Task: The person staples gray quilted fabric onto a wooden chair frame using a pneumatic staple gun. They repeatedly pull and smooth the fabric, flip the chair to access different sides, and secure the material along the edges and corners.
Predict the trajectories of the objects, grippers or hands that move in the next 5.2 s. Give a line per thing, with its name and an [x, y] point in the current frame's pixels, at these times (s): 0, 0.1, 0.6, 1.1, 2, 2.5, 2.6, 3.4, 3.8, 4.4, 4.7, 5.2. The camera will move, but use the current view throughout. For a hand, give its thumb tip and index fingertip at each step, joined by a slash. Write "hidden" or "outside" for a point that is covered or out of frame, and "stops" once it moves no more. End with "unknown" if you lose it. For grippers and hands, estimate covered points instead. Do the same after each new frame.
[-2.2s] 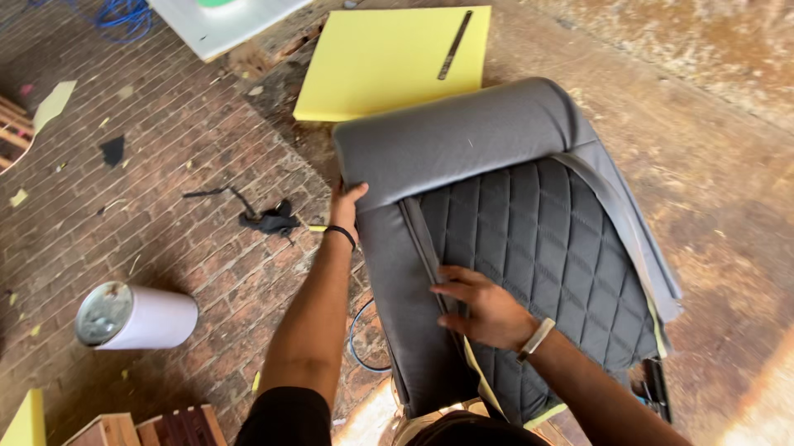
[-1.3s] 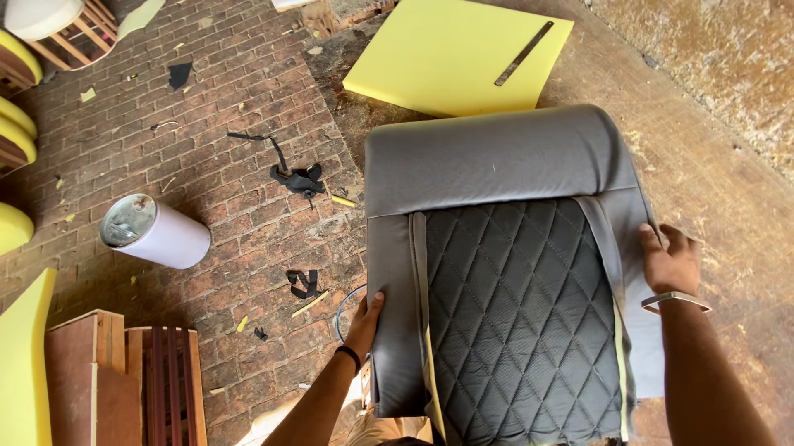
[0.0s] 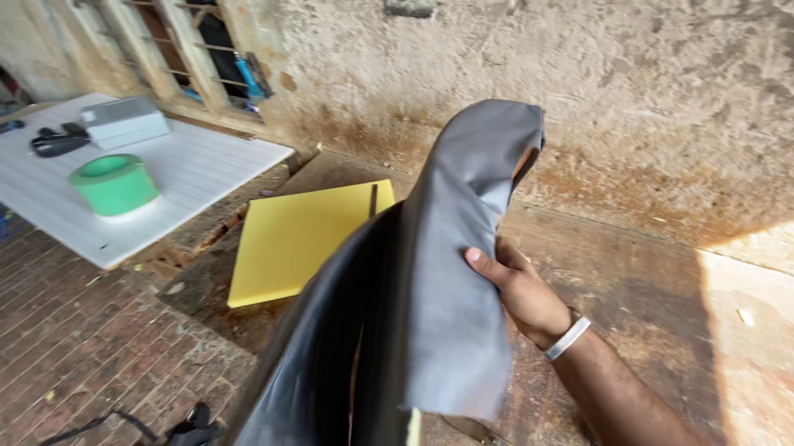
wooden chair backrest with gray quilted cover: [416, 291] [396, 288] [382, 271] [380, 283] [402, 290] [381, 278] [384, 279] [444, 277] [464, 281] [461, 250] [465, 253] [425, 257]
blue pneumatic staple gun: [637, 428] [637, 428] [637, 428] [637, 428] [637, 428] [637, 428] [637, 428] [637, 428] outside [513, 325] [505, 316] [560, 367]
left hand: [323, 331]/[331, 333] [277, 294]/[285, 275] [345, 333]/[356, 289] [344, 302]/[359, 279] [402, 342]/[372, 307] [367, 351]/[359, 311] [368, 267]/[370, 252] [413, 311]/[422, 221] [421, 326]/[430, 226] [405, 335]/[427, 217] [402, 334]/[432, 216] [382, 274]/[366, 196]
right hand: [468, 248]/[482, 235] [436, 241]/[440, 229] [391, 299]/[410, 245] [405, 360]/[396, 288] [403, 345]/[400, 296] [396, 318]/[385, 293] [393, 322]/[384, 298] [475, 367]/[483, 363] outside [502, 357]/[495, 333] [490, 352]/[476, 332] [552, 393]/[563, 372]

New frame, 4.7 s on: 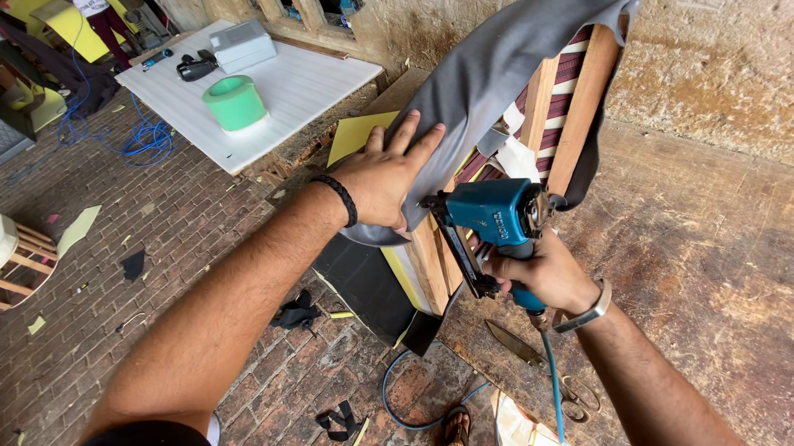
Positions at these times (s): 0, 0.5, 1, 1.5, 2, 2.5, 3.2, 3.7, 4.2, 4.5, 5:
wooden chair backrest with gray quilted cover: [471, 167] [434, 169] [446, 164] [462, 160] [490, 137] [496, 130] [490, 140] [477, 146] [482, 140] [480, 146] [488, 153]
blue pneumatic staple gun: [493, 230] [601, 317] [639, 331] [639, 331] [639, 331] [639, 331] [639, 331] [639, 331] [638, 368] [635, 278] [630, 100]
left hand: [398, 237]/[441, 126] [387, 181]/[381, 104] [428, 166]/[426, 77] [552, 80]/[581, 44] [587, 75]/[593, 63] [574, 82]/[582, 81] [608, 63]/[614, 53] [583, 84]/[616, 22] [597, 84]/[627, 19] [599, 83]/[628, 18] [613, 82]/[641, 19]
right hand: [488, 271]/[481, 251] [589, 343]/[611, 327] [602, 241]/[629, 222] [611, 85]/[642, 62] [614, 92]/[637, 79] [606, 92]/[630, 102] [598, 92]/[593, 91] [571, 137]/[559, 152] [592, 383]/[646, 379] [609, 298]/[638, 286] [642, 153]/[647, 94]

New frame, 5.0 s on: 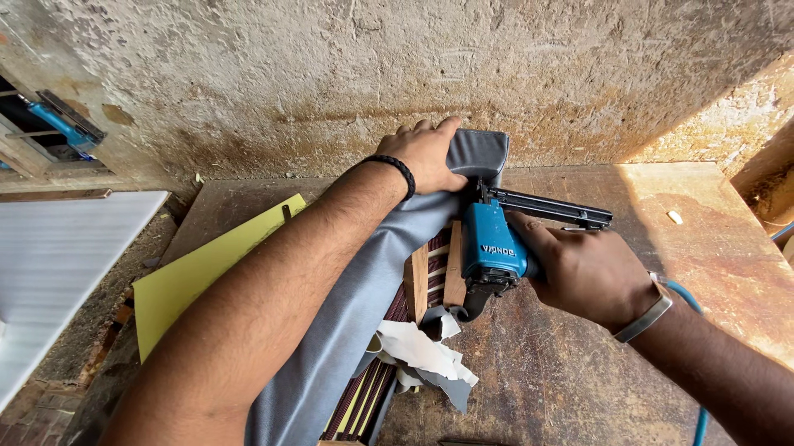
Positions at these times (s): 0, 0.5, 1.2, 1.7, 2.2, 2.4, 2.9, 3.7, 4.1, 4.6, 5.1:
wooden chair backrest with gray quilted cover: [372, 297] [376, 299] [348, 344] [356, 351] [358, 343] [365, 347] [335, 352] [333, 348] [355, 375] [350, 385] [395, 393]
blue pneumatic staple gun: [517, 242] [534, 267] [558, 396] stops
left hand: [462, 188]/[454, 119] [462, 192]/[455, 115] [339, 307]/[309, 251] [341, 287]/[331, 288] [441, 335]/[405, 340] [345, 294]/[304, 267] [323, 363]/[306, 316] [296, 329]/[290, 313] [341, 360]/[313, 329] [378, 386]/[368, 378] [345, 313]/[344, 300]
right hand: [531, 264]/[508, 206] [553, 285]/[527, 235] [466, 311]/[463, 273] [370, 268]/[371, 252] [435, 273]/[432, 266] [442, 266]/[439, 262] [397, 269]/[357, 244] [451, 398]/[431, 393] [410, 312]/[364, 301] [423, 323]/[401, 318] [471, 345]/[469, 341]

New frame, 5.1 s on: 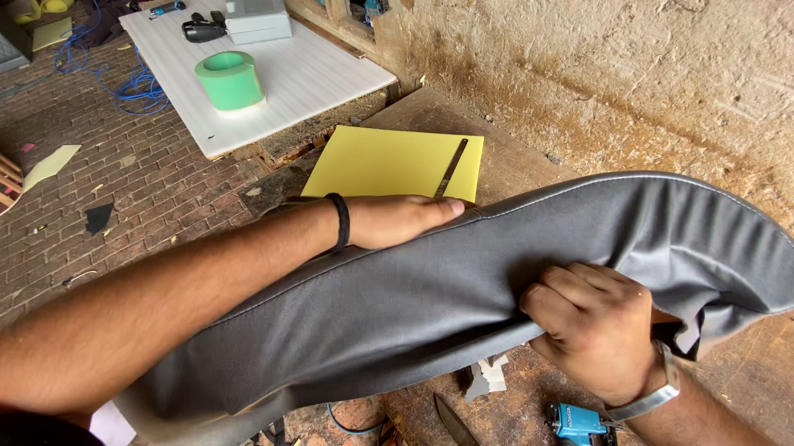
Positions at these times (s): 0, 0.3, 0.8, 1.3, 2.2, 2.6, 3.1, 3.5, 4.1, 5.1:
wooden chair backrest with gray quilted cover: [453, 297] [449, 257] [437, 236] [419, 240] [443, 240] [456, 238] [454, 235] [445, 247] [430, 250] [446, 197]
blue pneumatic staple gun: [582, 426] [582, 426] [582, 426] [549, 400] [460, 329] [431, 370] [381, 376] [362, 366] [546, 383] [574, 427]
left hand: [465, 211]/[465, 215] [474, 251]/[484, 174] [437, 195]/[464, 136] [438, 191]/[461, 135] [430, 204]/[459, 143] [352, 236]/[354, 172] [344, 268]/[364, 168] [328, 278]/[366, 170] [367, 271]/[387, 162] [540, 130]/[584, 116]
right hand: [539, 317]/[542, 306] [488, 244]/[510, 251] [502, 283]/[512, 281] unknown

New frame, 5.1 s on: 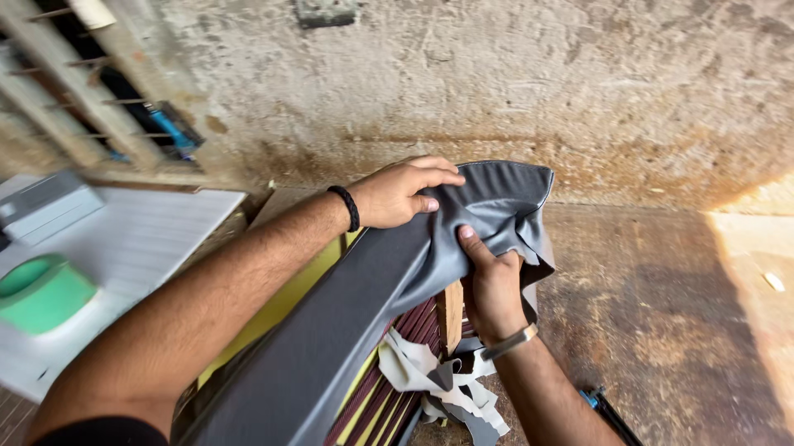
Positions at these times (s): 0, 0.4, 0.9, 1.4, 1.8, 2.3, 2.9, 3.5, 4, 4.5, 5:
wooden chair backrest with gray quilted cover: [391, 316] [429, 280] [437, 269] [444, 278] [434, 280] [429, 285] [419, 321] [428, 359] [412, 372] [407, 366] [405, 365]
blue pneumatic staple gun: [602, 409] [602, 409] [602, 409] [602, 409] [602, 409] [602, 409] [602, 409] [602, 409] [602, 409] [602, 409] [616, 397]
left hand: [432, 207]/[460, 180] [461, 216]/[489, 188] [466, 214]/[483, 200] [481, 191]/[497, 177] [462, 192]/[462, 189] [478, 180]/[474, 150] [493, 238]/[459, 160] [504, 270]/[527, 188] [495, 239]/[459, 171] [489, 235]/[457, 168] [495, 235]/[461, 166]
right hand: [464, 228]/[460, 213] [493, 234]/[471, 219] [491, 241]/[484, 223] [500, 263]/[490, 289] [493, 266]/[483, 290] [487, 264]/[476, 295] [488, 259]/[481, 296] [483, 258]/[471, 287] [488, 251]/[482, 292] [543, 381]/[550, 376] [591, 397]/[600, 382]

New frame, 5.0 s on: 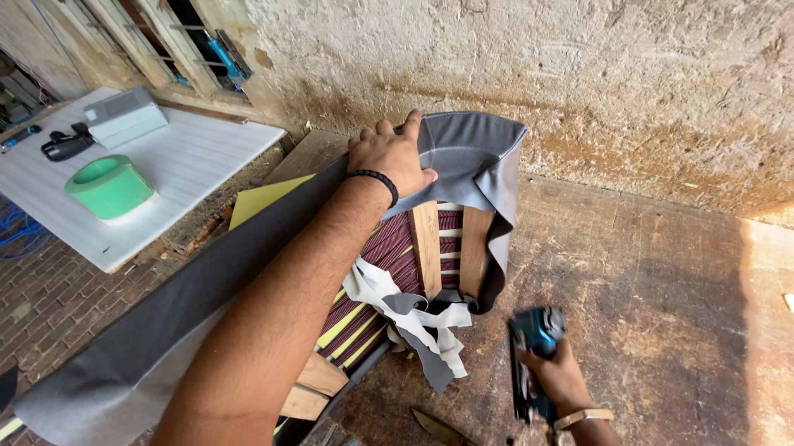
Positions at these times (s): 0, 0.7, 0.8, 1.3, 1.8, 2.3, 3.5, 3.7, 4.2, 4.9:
wooden chair backrest with gray quilted cover: [329, 273] [333, 270] [332, 270] [334, 274] [334, 274] [336, 279] [369, 320] [344, 301] [347, 345] [346, 311]
blue pneumatic staple gun: [536, 359] [480, 219] [480, 219] [475, 230] [535, 330] [569, 395] [583, 426] stops
left hand: [435, 176]/[415, 107] [435, 181]/[417, 110] [433, 182]/[417, 110] [428, 202]/[418, 109] [440, 200]/[418, 110] [438, 189]/[420, 112] [312, 388]/[320, 261] [247, 330]/[266, 244] [240, 387]/[207, 373] outside
right hand: [515, 357]/[533, 348] [470, 233]/[467, 221] [469, 233]/[466, 218] [464, 243]/[466, 246] [536, 351]/[545, 337] [540, 403]/[550, 388] [581, 312]/[613, 220] [576, 384]/[564, 316] [419, 376]/[420, 330] [371, 352]/[378, 310]

